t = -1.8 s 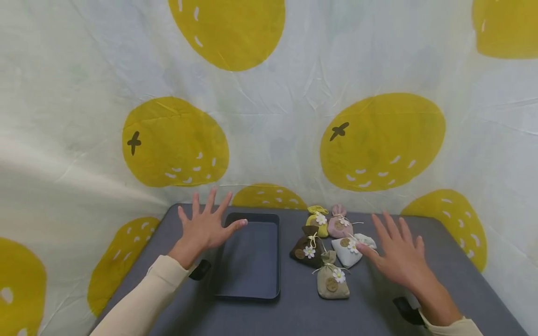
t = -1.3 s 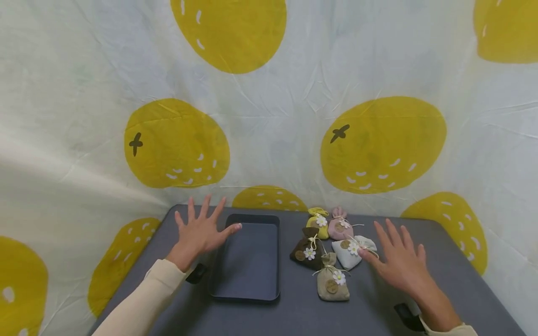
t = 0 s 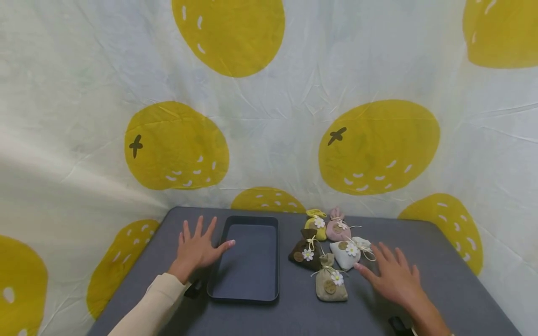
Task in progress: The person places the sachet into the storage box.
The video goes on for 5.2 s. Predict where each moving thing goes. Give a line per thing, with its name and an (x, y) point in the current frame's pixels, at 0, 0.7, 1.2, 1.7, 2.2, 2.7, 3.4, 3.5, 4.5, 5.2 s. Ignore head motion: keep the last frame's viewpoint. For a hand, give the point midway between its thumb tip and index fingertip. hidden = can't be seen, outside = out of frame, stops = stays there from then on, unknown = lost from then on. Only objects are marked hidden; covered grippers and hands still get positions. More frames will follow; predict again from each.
white sachet: (346, 254) (346, 254) (346, 252) (346, 250) (342, 239) (330, 230) (314, 223) (312, 223) (282, 215) (260, 212)
left hand: (227, 230) (229, 237) (223, 252) stops
right hand: (370, 256) (361, 257) (359, 252) (361, 250) (358, 240) (344, 230) (329, 221) (325, 221) (294, 213) (270, 212)

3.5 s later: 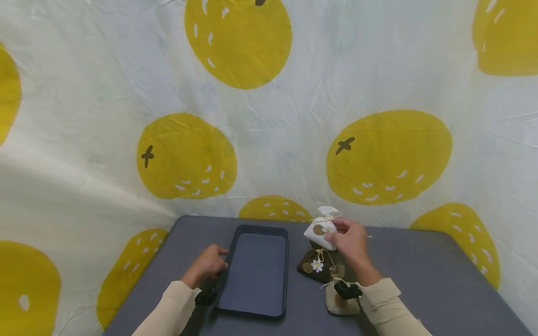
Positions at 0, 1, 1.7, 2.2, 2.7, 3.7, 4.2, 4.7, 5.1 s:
white sachet: (321, 232) (291, 224) (269, 222) (261, 223) (256, 226) (248, 229) (247, 230) (247, 236) (249, 236)
right hand: (335, 230) (303, 223) (279, 221) (270, 222) (265, 225) (258, 229) (256, 229) (260, 231) (273, 226)

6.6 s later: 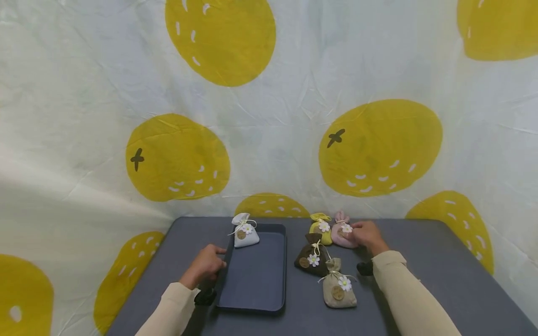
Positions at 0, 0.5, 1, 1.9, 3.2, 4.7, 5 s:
pink sachet: (343, 233) (344, 234) (343, 230) (334, 218) (299, 215) (275, 219) (272, 218)
right hand: (357, 233) (358, 236) (358, 231) (349, 219) (310, 217) (287, 219) (284, 219)

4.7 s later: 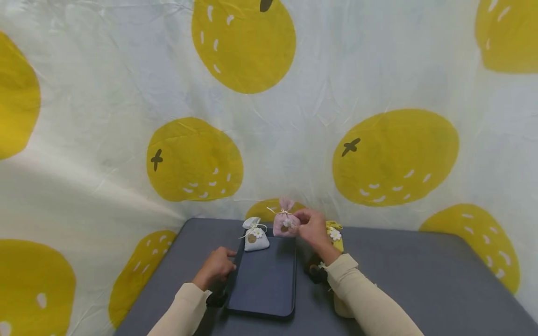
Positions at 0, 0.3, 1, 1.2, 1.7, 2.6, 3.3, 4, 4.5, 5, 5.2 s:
pink sachet: (286, 222) (283, 222) (279, 223) (280, 224) (280, 227) (280, 238) stops
beige burlap sachet: (341, 306) (341, 306) (341, 306) (341, 306) (341, 306) (341, 306) (341, 306) (352, 296) (351, 298) (352, 298) (347, 293)
right hand: (298, 224) (295, 223) (292, 224) (291, 225) (291, 229) (295, 231) (340, 242) (357, 294) (356, 299) (356, 296) (352, 292)

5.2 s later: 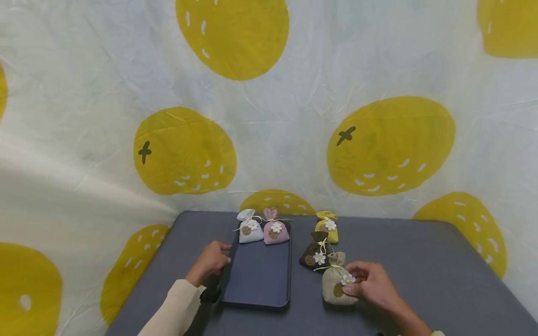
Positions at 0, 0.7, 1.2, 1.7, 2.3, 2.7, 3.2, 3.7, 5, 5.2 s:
beige burlap sachet: (339, 284) (321, 273) (304, 262) (282, 251) (263, 243) (254, 238) (249, 237) stops
right hand: (348, 283) (331, 271) (314, 261) (292, 250) (272, 240) (264, 235) (259, 235) stops

